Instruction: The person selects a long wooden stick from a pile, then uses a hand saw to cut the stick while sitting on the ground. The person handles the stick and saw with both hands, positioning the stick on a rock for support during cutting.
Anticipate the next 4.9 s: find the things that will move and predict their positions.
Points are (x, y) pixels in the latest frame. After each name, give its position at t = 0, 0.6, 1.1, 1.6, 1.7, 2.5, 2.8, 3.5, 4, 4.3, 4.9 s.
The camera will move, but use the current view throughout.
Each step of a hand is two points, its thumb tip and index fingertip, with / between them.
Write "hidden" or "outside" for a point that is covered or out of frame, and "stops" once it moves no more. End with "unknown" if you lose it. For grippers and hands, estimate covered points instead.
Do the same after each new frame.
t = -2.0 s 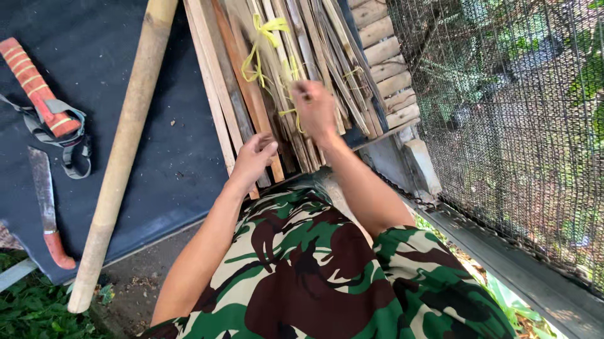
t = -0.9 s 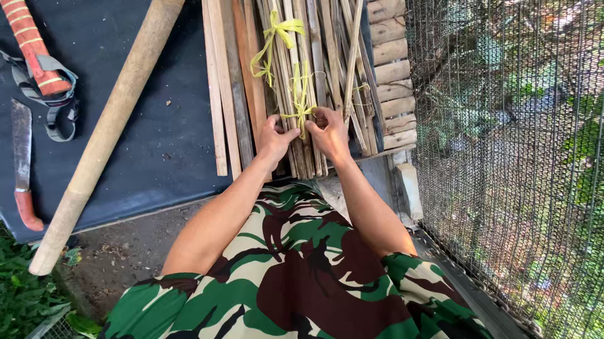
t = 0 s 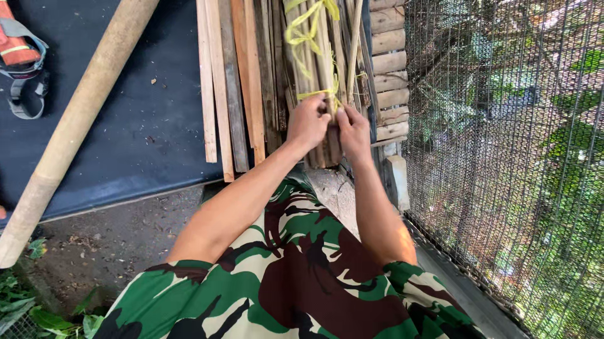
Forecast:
bundle of wooden slats tied with yellow string: (313, 66) (320, 76) (323, 79) (327, 71) (329, 70) (337, 75) (336, 72) (331, 70) (299, 24) stops
thin flat wooden slat: hidden hidden hidden hidden hidden (346, 84) (347, 82) (345, 169) (341, 114) (82, 124) outside
left hand: (330, 116)/(324, 95) (314, 113)/(300, 98) (315, 119)/(309, 108) (330, 118)/(311, 101) (332, 116)/(320, 103) (334, 119)/(330, 101) (336, 115)/(333, 98) (335, 129)/(326, 106) (213, 180)/(218, 166) (66, 224)/(73, 217) outside
right hand: (337, 110)/(338, 103) (339, 117)/(343, 113) (345, 115)/(353, 111) (336, 130)/(343, 121) (344, 126)/(348, 119) (348, 129)/(353, 122) (338, 135)/(346, 125) (351, 244)/(353, 239) (282, 210)/(291, 205) (67, 194)/(72, 186) outside

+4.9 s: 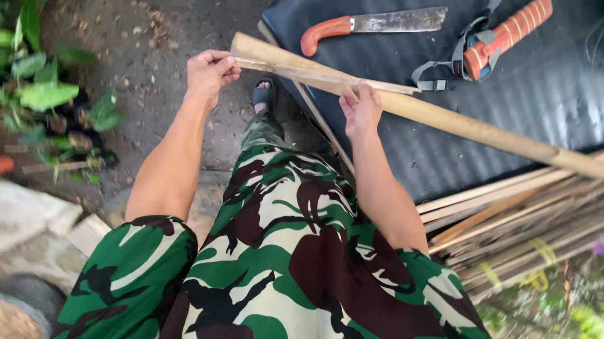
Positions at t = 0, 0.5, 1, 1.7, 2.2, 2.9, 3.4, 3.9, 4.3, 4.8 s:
thin flat wooden slat: (326, 78) (315, 85) (408, 118) (463, 143) (455, 140) (489, 155) (512, 165) (506, 195) (490, 196) (385, 117)
long thick bamboo pole: (444, 118) (441, 118) (419, 123) (438, 132) (430, 131) (407, 136) (391, 136) (398, 131) (422, 123) (443, 117)
left hand: (234, 54)/(234, 52) (228, 44)/(230, 42) (252, 62)/(251, 57) (364, 133)/(384, 116) (352, 124)/(378, 103) (304, 123)/(325, 102) (269, 120)/(287, 96) (294, 114)/(313, 92) (358, 121)/(379, 102) (254, 63)/(253, 55)
right hand: (362, 73)/(358, 75) (337, 77)/(337, 85) (425, 118)/(430, 120) (502, 139)/(492, 144) (489, 141)/(479, 149) unknown

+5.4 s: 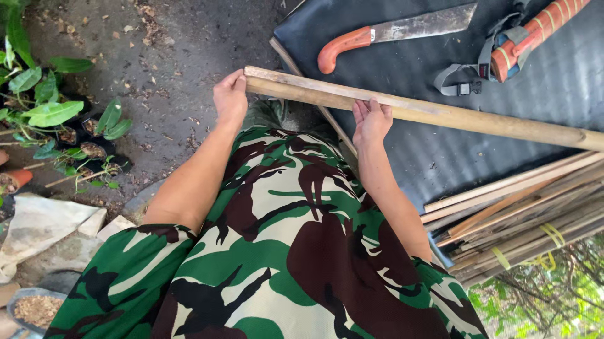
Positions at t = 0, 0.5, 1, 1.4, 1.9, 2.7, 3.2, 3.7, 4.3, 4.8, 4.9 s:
thin flat wooden slat: (340, 89) (330, 102) (332, 102) (331, 100) (337, 101) (324, 93) (305, 86) (305, 85) (300, 80) (395, 108) (414, 146)
long thick bamboo pole: (448, 117) (444, 129) (427, 122) (429, 120) (432, 119) (438, 117) (416, 107) (426, 110) (381, 102) (355, 94) (353, 94)
left hand: (243, 71)/(245, 65) (238, 81)/(236, 75) (234, 75)/(232, 72) (232, 73)/(231, 70) (231, 71)/(229, 67) (217, 65)/(216, 63) (204, 69)/(187, 45) (200, 62)/(187, 43) (312, 134)/(332, 117) (329, 114)/(350, 95) (329, 112)/(348, 95)
right hand: (375, 92)/(374, 89) (362, 104)/(360, 108) (353, 105)/(349, 115) (381, 115)/(381, 118) (420, 120)/(426, 113) (406, 112)/(405, 110) (384, 102)/(384, 101) (386, 104)/(385, 102) (376, 114)/(378, 110) (447, 196)/(453, 188) (481, 224)/(482, 222)

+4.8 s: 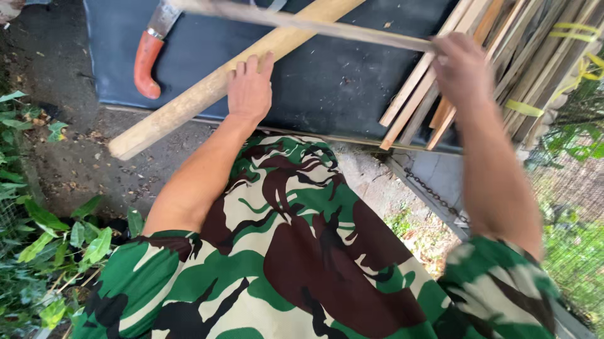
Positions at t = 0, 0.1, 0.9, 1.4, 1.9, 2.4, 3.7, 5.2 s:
thin flat wooden slat: (316, 26) (368, 43) (412, 41) (347, 33) (344, 25) (382, 16) outside (516, 6)
long thick bamboo pole: (274, 47) (273, 48) (297, 39) (313, 41) (308, 49) (337, 21) (272, 53) (236, 112)
left hand: (268, 84)/(269, 53) (267, 82)/(269, 53) (252, 87)/(261, 68) (229, 123)/(232, 106) (222, 133)/(221, 117) (333, 16)/outside (297, 42)/(284, 25) (258, 103)/(252, 81)
right hand: (438, 63)/(436, 50) (500, 60)/(497, 58) (560, 25)/(559, 19) outside outside outside outside outside

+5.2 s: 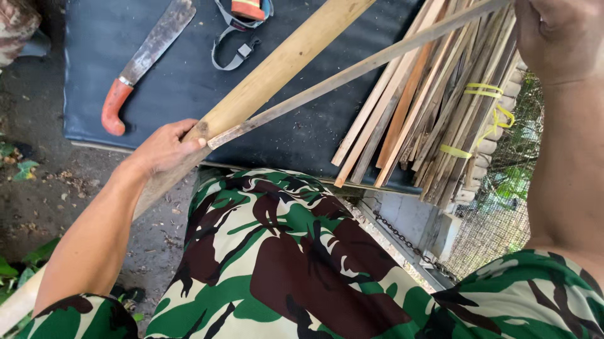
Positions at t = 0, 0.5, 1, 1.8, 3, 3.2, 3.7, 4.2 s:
thin flat wooden slat: (363, 66) (316, 86) (342, 85) (415, 125) stops
long thick bamboo pole: (184, 151) (174, 179) (169, 169) (237, 132) (259, 103) (228, 117) (176, 142) (200, 129)
left hand: (203, 143)/(203, 124) (188, 167)/(195, 149) (185, 156)/(186, 140) (284, 105)/(280, 88) (105, 163)/(76, 167) (44, 161)/(44, 176) outside/(17, 143) outside/(26, 111)

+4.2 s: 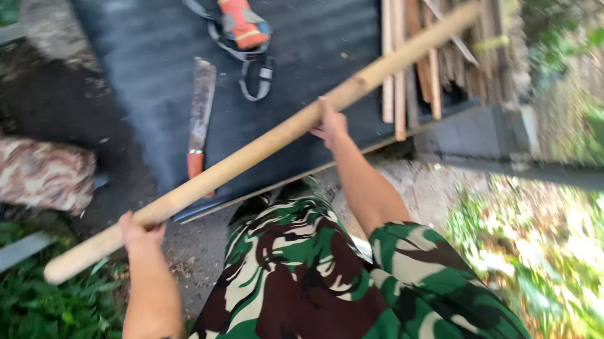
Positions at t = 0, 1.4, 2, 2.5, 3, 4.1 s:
long thick bamboo pole: (269, 142) (257, 65) (239, 89) (240, 79) (232, 31) (208, 12)
left hand: (124, 203)/(140, 204) (118, 151)/(136, 153) (89, 198)/(67, 179) (104, 151)/(94, 107) (46, 63)/(49, 33) outside
right hand: (320, 93)/(319, 107) (260, 165)/(259, 164) (174, 124)/(183, 131) (165, 113)/(170, 111) (110, 26)/(113, 36) outside

